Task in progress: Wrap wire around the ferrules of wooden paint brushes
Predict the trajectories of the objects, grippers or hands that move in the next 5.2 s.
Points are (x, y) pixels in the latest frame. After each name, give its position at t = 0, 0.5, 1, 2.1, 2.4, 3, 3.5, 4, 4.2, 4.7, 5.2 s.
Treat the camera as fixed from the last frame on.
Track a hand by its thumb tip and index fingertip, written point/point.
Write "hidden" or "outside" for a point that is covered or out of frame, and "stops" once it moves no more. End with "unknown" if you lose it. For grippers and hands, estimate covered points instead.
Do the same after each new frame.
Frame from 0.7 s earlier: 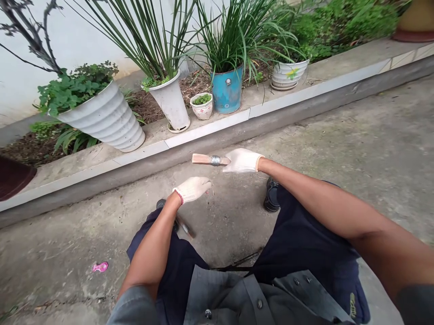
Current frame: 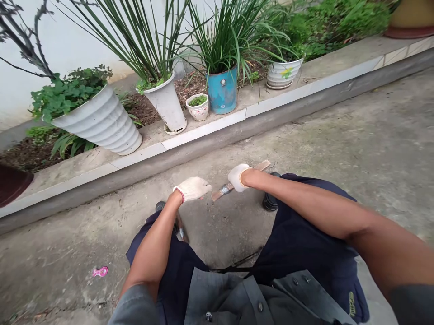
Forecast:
wooden brush handle wrapped with wire: (240, 181) (220, 164) (236, 188) (236, 183) (219, 167) (236, 194) (216, 162) (236, 192) (237, 174) (222, 175) (236, 170)
right hand: (241, 190)/(238, 188) (220, 177)/(227, 175) (239, 201)/(238, 197) (236, 193)/(233, 190) (222, 177)/(225, 172) (240, 201)/(238, 199) (217, 173)/(222, 170) (241, 200)/(240, 197) (235, 185)/(233, 181) (227, 188)/(230, 186) (233, 181)/(231, 177)

